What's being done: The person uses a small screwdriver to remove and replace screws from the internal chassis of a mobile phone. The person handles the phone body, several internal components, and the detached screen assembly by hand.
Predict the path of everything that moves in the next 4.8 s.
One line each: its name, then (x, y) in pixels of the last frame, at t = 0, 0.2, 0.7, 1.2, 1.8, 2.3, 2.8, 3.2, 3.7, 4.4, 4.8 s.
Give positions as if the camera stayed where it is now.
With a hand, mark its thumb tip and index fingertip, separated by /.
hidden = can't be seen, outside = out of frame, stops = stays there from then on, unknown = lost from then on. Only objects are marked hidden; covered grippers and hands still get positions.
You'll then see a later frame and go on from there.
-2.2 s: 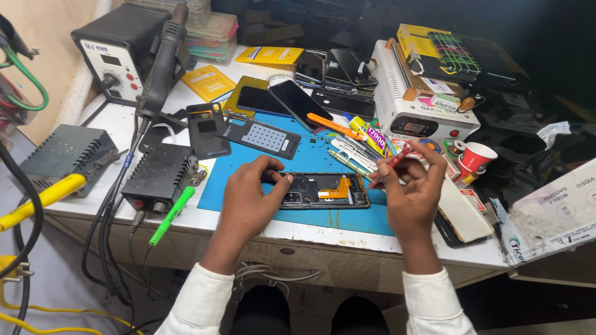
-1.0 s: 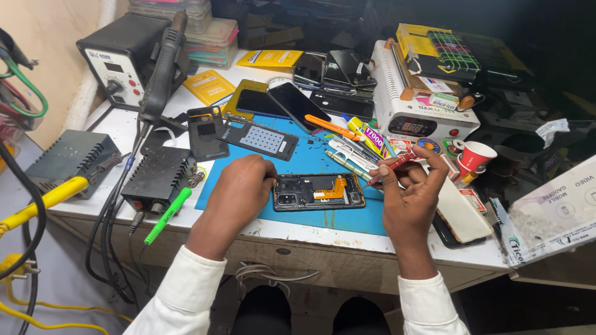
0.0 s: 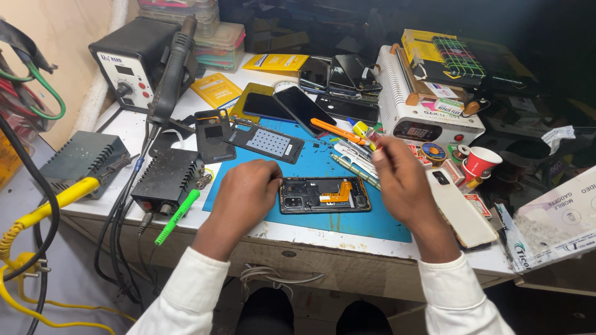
opened black phone with orange flex cable: (325, 195) (322, 193) (321, 190) (324, 192) (327, 197) (329, 200) (282, 156) (260, 119) (268, 134) (262, 124) (268, 137)
small red screwdriver: (374, 141) (349, 169) (338, 165) (340, 172) (341, 170) (357, 169) (323, 144) (301, 94) (283, 105) (298, 104) (313, 117)
left hand: (279, 181)/(277, 180) (275, 175)/(274, 172) (274, 174)/(272, 173) (273, 174)/(271, 174) (296, 194)/(286, 169) (293, 193)/(283, 171) (282, 150)/(309, 149) (263, 138)/(264, 119) (263, 150)/(257, 133) (265, 138)/(254, 120) (246, 120)/(280, 132)
right hand: (373, 151)/(371, 140) (331, 217)/(346, 178) (334, 220)/(340, 174) (338, 223)/(339, 177) (337, 221)/(348, 183) (338, 199)/(356, 183) (294, 159)/(315, 154) (306, 104)/(295, 94) (290, 116)/(280, 91) (298, 111)/(295, 100) (296, 115)/(295, 112)

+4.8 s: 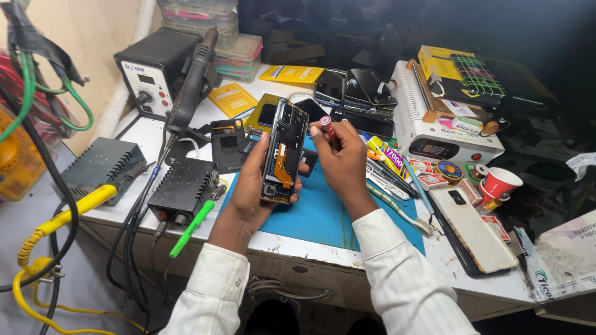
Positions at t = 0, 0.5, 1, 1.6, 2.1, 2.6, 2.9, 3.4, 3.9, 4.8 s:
opened black phone with orange flex cable: (284, 152) (297, 155) (300, 154) (279, 150) (298, 153) (289, 155) (289, 156) (293, 156) (290, 155) (297, 162)
small red screwdriver: (331, 133) (327, 142) (322, 140) (324, 135) (327, 135) (329, 134) (319, 141) (313, 141) (312, 137) (336, 131)
left hand: (264, 135)/(297, 148) (288, 144)/(311, 161) (309, 157)/(307, 139) (278, 140)/(292, 149) (312, 163)/(297, 136) (285, 151)/(298, 161) (285, 152)/(297, 157) (295, 159)/(304, 164) (289, 155)/(301, 161) (297, 162)/(306, 173)
right hand: (313, 131)/(312, 128) (306, 137)/(304, 133) (305, 142)/(310, 140) (307, 138)/(307, 137) (306, 135)/(305, 133) (312, 136)/(313, 135) (304, 144)/(306, 140) (303, 148)/(308, 143) (305, 145)/(310, 142) (321, 132)/(322, 131)

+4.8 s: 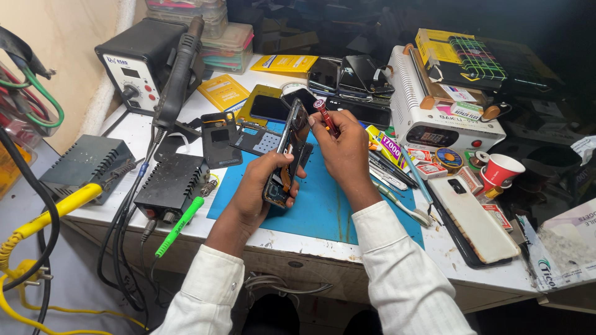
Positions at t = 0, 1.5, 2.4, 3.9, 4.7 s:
opened black phone with orange flex cable: (288, 154) (290, 156) (292, 158) (293, 160) (274, 150)
small red screwdriver: (328, 120) (329, 117) (331, 117) (323, 118) (310, 129)
left hand: (287, 154)/(297, 165) (290, 158)/(300, 175) (295, 170)/(302, 178) (292, 169)/(298, 180) (271, 151)/(286, 164)
right hand: (312, 122)/(313, 121) (314, 122)/(313, 121) (316, 122)/(316, 122) (314, 126)/(318, 128) (303, 134)/(309, 137)

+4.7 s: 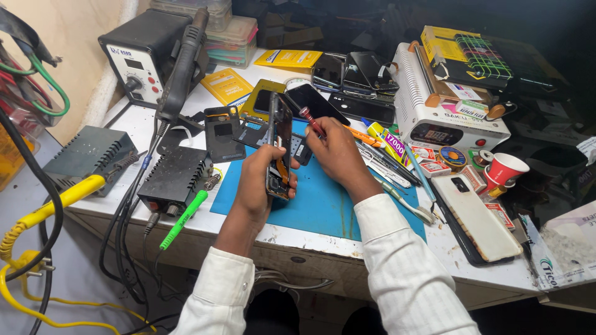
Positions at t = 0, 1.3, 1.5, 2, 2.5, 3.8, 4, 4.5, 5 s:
opened black phone with orange flex cable: (279, 146) (310, 154) (310, 154) (274, 145) (265, 147) (259, 151) (258, 152) (259, 151) (260, 147)
small red screwdriver: (315, 126) (353, 107) (347, 103) (322, 123) (300, 153) (303, 132) (307, 137) (282, 183) (275, 182)
left hand: (276, 147)/(291, 160) (314, 175)/(316, 136) (312, 175)/(314, 135) (269, 147)/(289, 148) (239, 130)/(273, 130) (235, 139)/(273, 140) (232, 138)/(274, 138) (233, 139)/(274, 141) (238, 139)/(273, 146)
right hand: (308, 131)/(313, 134) (331, 109)/(329, 115) (332, 110)/(331, 116) (311, 128)/(314, 127) (287, 161)/(291, 160) (296, 144)/(301, 135) (299, 146)/(303, 142) (274, 192)/(275, 180) (276, 198)/(276, 182)

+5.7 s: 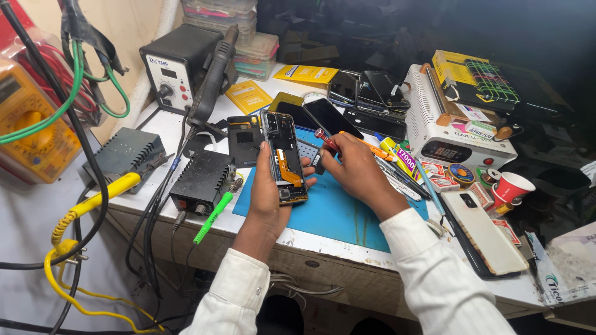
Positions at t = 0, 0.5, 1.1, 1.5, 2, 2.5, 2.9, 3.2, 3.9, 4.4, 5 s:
opened black phone with orange flex cable: (283, 156) (290, 157) (288, 156) (318, 166) (324, 167) (324, 167) (326, 168) (324, 169) (323, 169) (313, 167) (315, 164)
small red screwdriver: (330, 142) (355, 157) (335, 124) (381, 174) (382, 180) (379, 181) (379, 187) (374, 186) (377, 189) (356, 183) (336, 199)
left hand: (262, 145)/(297, 147) (263, 145)/(304, 144) (259, 144)/(301, 143) (293, 153)/(331, 152) (298, 154)/(333, 153) (299, 154)/(333, 152) (302, 155)/(331, 152) (300, 157)/(334, 155) (301, 155)/(334, 155) (292, 154)/(325, 153) (299, 154)/(328, 160)
right hand: (323, 153)/(328, 151) (334, 162)/(337, 160) (338, 129)/(331, 129) (370, 173)/(408, 155) (365, 182)/(401, 166) (361, 185)/(395, 167) (369, 188)/(397, 171) (353, 193)/(389, 171) (380, 184)/(401, 172) (348, 192)/(349, 185) (329, 208)/(333, 198)

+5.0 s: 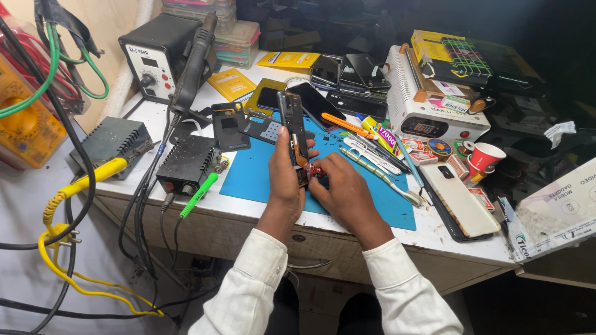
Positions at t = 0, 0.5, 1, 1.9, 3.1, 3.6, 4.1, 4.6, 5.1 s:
opened black phone with orange flex cable: (294, 140) (270, 138) (272, 139) (285, 141) (281, 140) stops
small red screwdriver: (317, 172) (320, 135) (329, 149) (325, 166) (309, 182) (360, 146) (352, 152) (351, 154) (344, 151)
left hand: (278, 130)/(308, 135) (253, 134)/(282, 129) (249, 140)/(278, 126) (260, 138)/(295, 130) (259, 137)/(294, 133) (251, 140)/(291, 129) stops
right hand: (310, 180)/(314, 171) (311, 141)/(319, 135) (320, 156)/(324, 153) (320, 173)/(323, 165) (308, 195)/(311, 184) (350, 146)/(373, 131) (340, 154)/(368, 142) (340, 154)/(366, 141) (334, 157)/(359, 138)

